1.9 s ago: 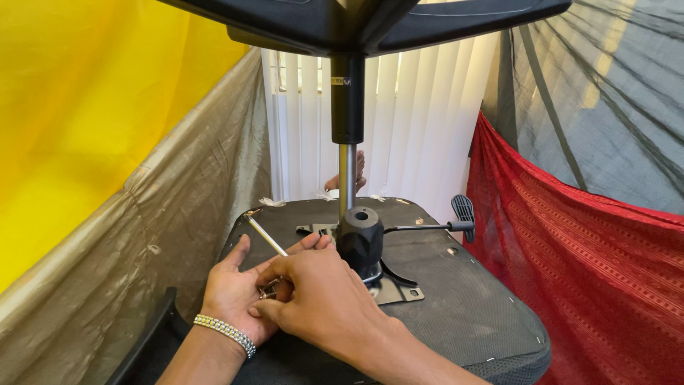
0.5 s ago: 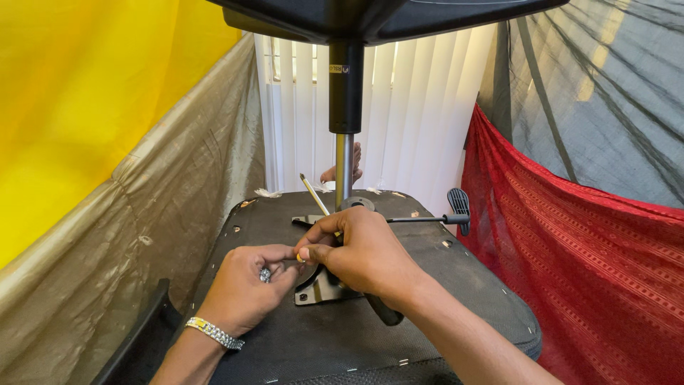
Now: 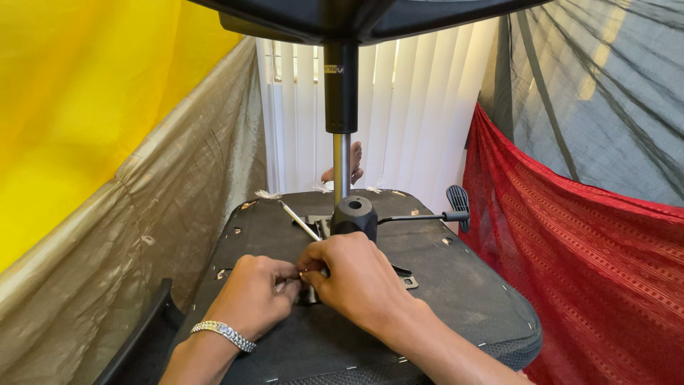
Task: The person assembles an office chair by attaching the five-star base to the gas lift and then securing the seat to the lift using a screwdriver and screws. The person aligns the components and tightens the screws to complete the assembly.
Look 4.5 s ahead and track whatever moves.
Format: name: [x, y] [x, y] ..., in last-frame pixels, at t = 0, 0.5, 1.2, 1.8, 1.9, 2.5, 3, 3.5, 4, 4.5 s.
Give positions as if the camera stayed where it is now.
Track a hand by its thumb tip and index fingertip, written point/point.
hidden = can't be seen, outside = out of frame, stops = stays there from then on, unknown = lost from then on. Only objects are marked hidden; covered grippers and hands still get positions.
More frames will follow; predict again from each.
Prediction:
black-handled screwdriver: [308, 230] [303, 240] [306, 225] [321, 263] [311, 253] [307, 208] [317, 204] [299, 207] [291, 206] [291, 201]
silver screw: [300, 275] [299, 292] [301, 293] [304, 296] [303, 297] [303, 296] stops
left hand: [296, 285]/[302, 273] [291, 295]/[294, 278] [295, 292]/[300, 276] [296, 297]/[293, 289] [299, 295]/[297, 283] [292, 287]/[296, 279] [295, 292]/[303, 279] stops
right hand: [309, 272]/[303, 264] [311, 285]/[303, 278] [321, 278]/[300, 269] [299, 229]/[282, 241] [311, 240]/[284, 243] [296, 227]/[307, 244] [303, 215]/[314, 228] [283, 228]/[312, 218] [281, 231]/[303, 201] [281, 219]/[291, 203]

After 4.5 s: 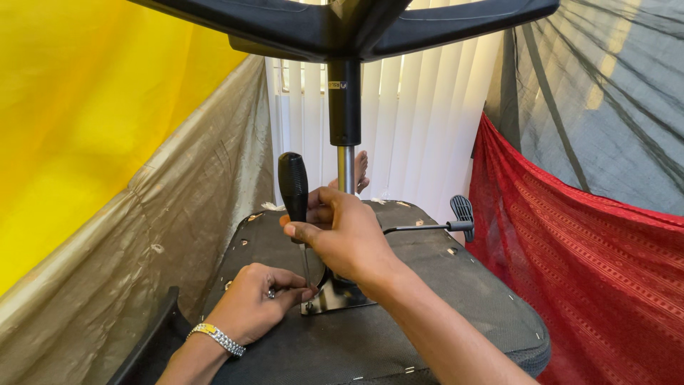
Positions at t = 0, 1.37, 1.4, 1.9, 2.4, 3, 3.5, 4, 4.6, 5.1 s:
black-handled screwdriver: [297, 212] [302, 214] [300, 214] [297, 217] [305, 215] [304, 219] [303, 218] [295, 219] [287, 221] [292, 218]
right hand: [287, 229]/[297, 213] [290, 232]/[302, 211] [288, 234]/[306, 212] [290, 233]/[291, 211] [285, 229]/[294, 205] [285, 239]/[307, 225] [285, 237]/[318, 215] [282, 238]/[307, 213] [281, 241]/[296, 214] [280, 238]/[288, 218]

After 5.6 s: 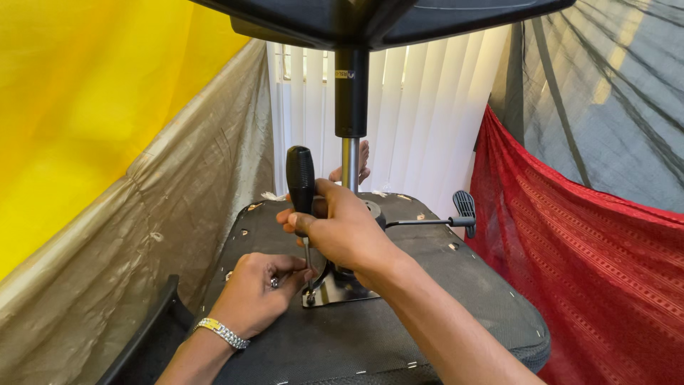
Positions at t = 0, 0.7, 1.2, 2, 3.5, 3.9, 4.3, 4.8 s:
left hand: [306, 276]/[312, 272] [310, 275]/[315, 269] [305, 276]/[308, 272] [301, 275]/[309, 268] [291, 288]/[300, 276] [313, 305]/[301, 293] [311, 305]/[301, 290] [307, 280]/[307, 276]
right hand: [284, 216]/[292, 202] [295, 220]/[297, 202] [293, 221]/[294, 200] [296, 215]/[302, 185] [287, 221]/[311, 194] [293, 223]/[303, 198] [297, 226]/[316, 205] [292, 227]/[311, 202]

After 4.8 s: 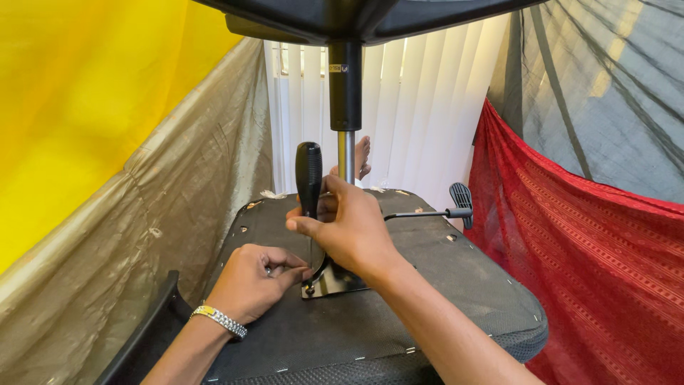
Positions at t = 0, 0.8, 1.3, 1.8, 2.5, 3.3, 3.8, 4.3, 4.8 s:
black-handled screwdriver: [310, 206] [308, 199] [304, 209] [304, 208] [306, 206] [408, 199] [403, 240] [398, 234] [405, 245]
left hand: [305, 274]/[304, 269] [308, 265]/[311, 261] [309, 271]/[311, 266] [305, 270]/[306, 264] [306, 270]/[308, 265] [305, 277]/[297, 277] [298, 277]/[292, 278] stops
right hand: [289, 220]/[308, 195] [278, 214]/[306, 187] [282, 222]/[313, 206] [290, 227]/[324, 205] [280, 220]/[303, 200] [396, 223]/[409, 225] [397, 267]/[397, 260] [392, 256]/[395, 246] [397, 269]/[400, 267]

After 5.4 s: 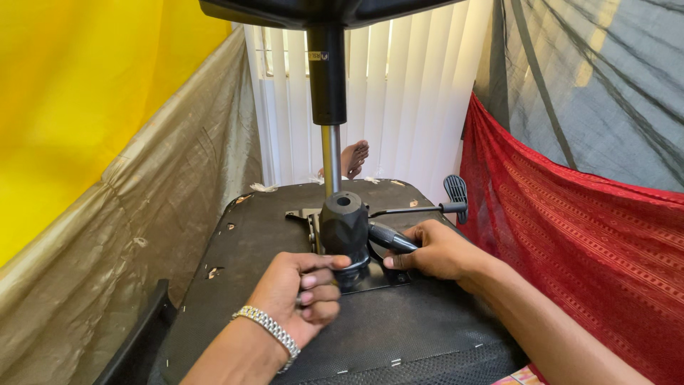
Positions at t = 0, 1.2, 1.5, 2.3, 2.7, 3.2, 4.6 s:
black-handled screwdriver: [398, 242] [368, 253] [402, 216] [416, 227] [412, 231] [406, 237] [428, 179]
silver screw: hidden hidden [381, 255] [396, 262] [396, 264] [398, 270] [394, 264]
left hand: [332, 260]/[346, 262] [335, 254]/[364, 251] [347, 257]/[368, 255] [394, 278]/[385, 266] [392, 279]/[385, 268] [391, 274]/[388, 264] [394, 268]/[385, 271]
right hand: [387, 266]/[395, 266] [361, 282]/[357, 265] [380, 244]/[382, 239] [405, 258]/[402, 248] [406, 261]/[403, 250] [403, 264]/[404, 249] [399, 149]/[411, 163]

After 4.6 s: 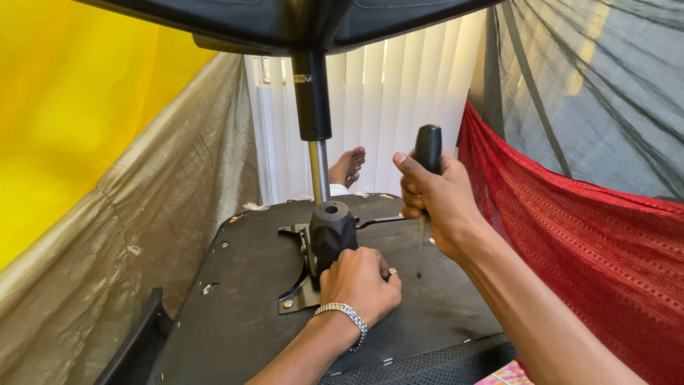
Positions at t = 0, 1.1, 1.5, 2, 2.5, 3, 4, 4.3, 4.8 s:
black-handled screwdriver: [426, 187] [396, 246] [397, 245] [435, 185] [421, 189] [405, 195] [407, 194] [415, 197] [400, 197]
silver screw: [392, 272] [389, 285] [390, 280] [393, 275] [396, 269] [394, 269] [390, 271] stops
left hand: [392, 276]/[383, 279] [382, 289]/[376, 285] [400, 295]/[381, 280] [401, 274]/[393, 272] [398, 271]/[393, 269] [395, 273]/[388, 269] [389, 259]/[388, 260] [391, 279]/[387, 270] [391, 279]/[383, 279]
right hand: [397, 157]/[409, 171] [393, 279]/[393, 276] [387, 278]/[398, 275] [424, 134]/[429, 167] [402, 150]/[413, 180] [402, 159]/[386, 167] [412, 165]/[416, 111] [401, 180]/[420, 128] [389, 170]/[394, 125]

